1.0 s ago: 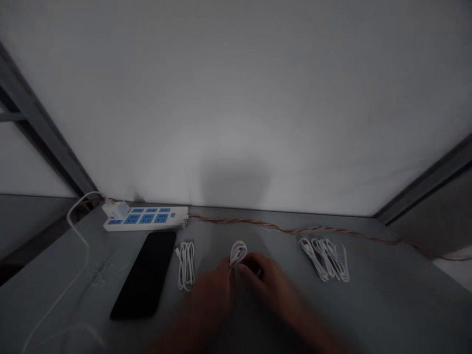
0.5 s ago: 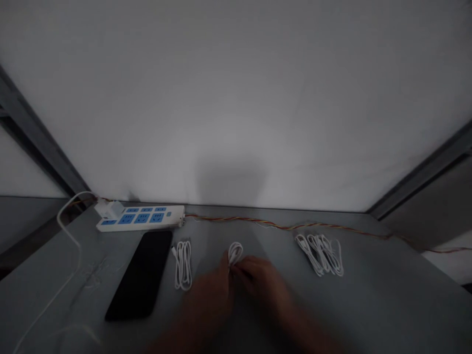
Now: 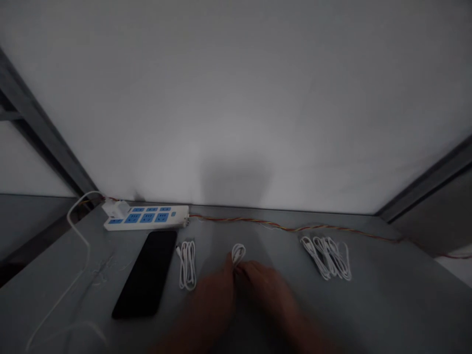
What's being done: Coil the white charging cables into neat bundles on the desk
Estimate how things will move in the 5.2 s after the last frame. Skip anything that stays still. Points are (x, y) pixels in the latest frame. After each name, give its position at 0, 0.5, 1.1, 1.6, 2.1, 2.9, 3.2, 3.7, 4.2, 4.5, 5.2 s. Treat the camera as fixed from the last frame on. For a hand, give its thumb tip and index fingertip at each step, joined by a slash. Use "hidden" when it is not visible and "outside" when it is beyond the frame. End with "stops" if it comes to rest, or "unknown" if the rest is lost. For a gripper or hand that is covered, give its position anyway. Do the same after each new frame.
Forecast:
white charging cable: (237, 258) (235, 259) (240, 269) (242, 266) (237, 263) (235, 271) (237, 273) (247, 274) (238, 275) (236, 273) (247, 264)
right hand: (239, 270)/(233, 273) (238, 268)/(229, 260) (242, 261)/(236, 265) (236, 262)/(232, 273) (239, 260)/(237, 267) (238, 270)/(234, 273) (240, 268)/(236, 273) (246, 263)/(247, 273) (242, 270)/(240, 275) (241, 270)/(235, 269) (249, 269)/(245, 261)

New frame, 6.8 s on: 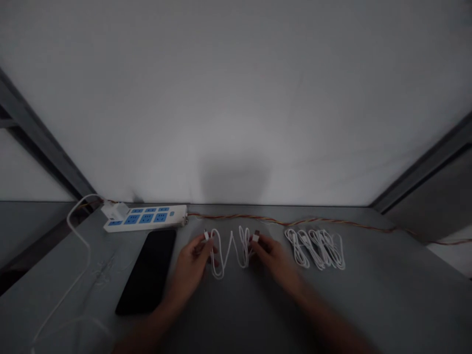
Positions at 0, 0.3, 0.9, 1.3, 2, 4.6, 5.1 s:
white charging cable: (231, 251) (234, 255) (234, 265) (237, 262) (239, 264) (232, 257) (227, 256)
left hand: (215, 239)/(215, 236) (205, 230)/(205, 233) (185, 223)/(190, 229) (214, 242)/(215, 252) (220, 249)/(219, 261) (207, 243)/(208, 243) (201, 228)/(202, 226)
right hand: (249, 239)/(246, 247) (259, 233)/(261, 241) (269, 225)/(269, 237) (255, 251)/(258, 254) (260, 248)/(258, 244) (253, 255)/(250, 240) (258, 251)/(254, 248)

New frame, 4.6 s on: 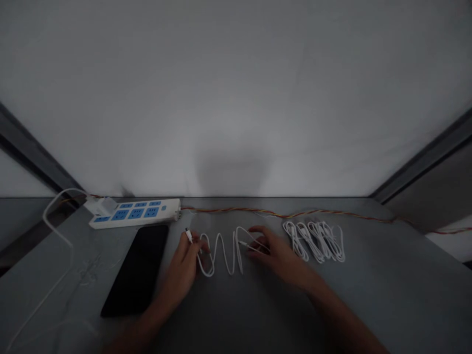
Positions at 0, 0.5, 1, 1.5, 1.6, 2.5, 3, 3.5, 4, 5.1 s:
white charging cable: (227, 253) (222, 252) (228, 248) (225, 264) (226, 262) (225, 240) (226, 239) (226, 237) (224, 237) (222, 237)
left hand: (201, 239)/(201, 238) (193, 223)/(196, 220) (201, 229)/(204, 228) (200, 231)/(205, 230) (201, 232)/(205, 230) (206, 248)/(212, 242) (208, 250)/(215, 247) (207, 249)/(215, 243) (209, 250)/(215, 249) (210, 249)/(219, 244)
right hand: (250, 250)/(247, 234) (255, 245)/(251, 242) (257, 242)/(251, 240) (255, 257)/(258, 269) (255, 254)/(256, 263) (251, 244)/(245, 242) (251, 248)/(245, 246) stops

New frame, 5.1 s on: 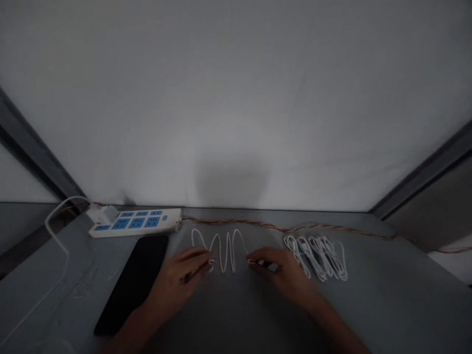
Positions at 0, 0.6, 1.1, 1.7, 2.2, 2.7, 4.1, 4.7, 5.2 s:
white charging cable: (223, 251) (227, 262) (226, 270) (233, 239) (234, 242) (231, 255) (225, 282) (222, 283) (224, 318)
left hand: (210, 262)/(219, 258) (199, 240)/(204, 240) (199, 258)/(198, 265) (182, 231)/(180, 240) (171, 228)/(168, 238) (171, 227)/(175, 226) (229, 270)/(237, 267) (238, 288)/(235, 294) unknown
right hand: (250, 263)/(245, 261) (263, 242)/(254, 236) (249, 264)/(259, 258) (283, 228)/(281, 226) (294, 223)/(289, 221) (281, 227)/(275, 233) (227, 271)/(226, 247) (232, 279)/(224, 263) (222, 302)/(224, 309)

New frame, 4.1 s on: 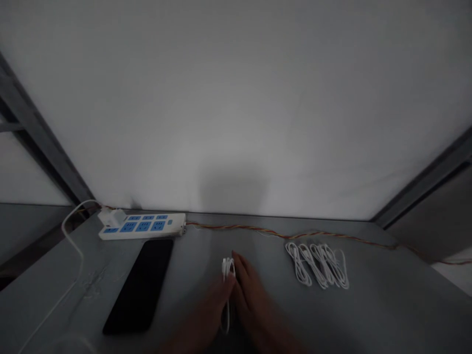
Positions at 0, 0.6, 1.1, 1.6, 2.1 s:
white charging cable: (228, 285) (226, 287) (228, 320) (245, 306) (238, 313)
left hand: (233, 273)/(240, 272) (241, 290)/(238, 297) unknown
right hand: (231, 275)/(229, 252) (235, 282)/(228, 267) (226, 303)/(227, 312) (245, 278)/(251, 298) (241, 280)/(252, 301)

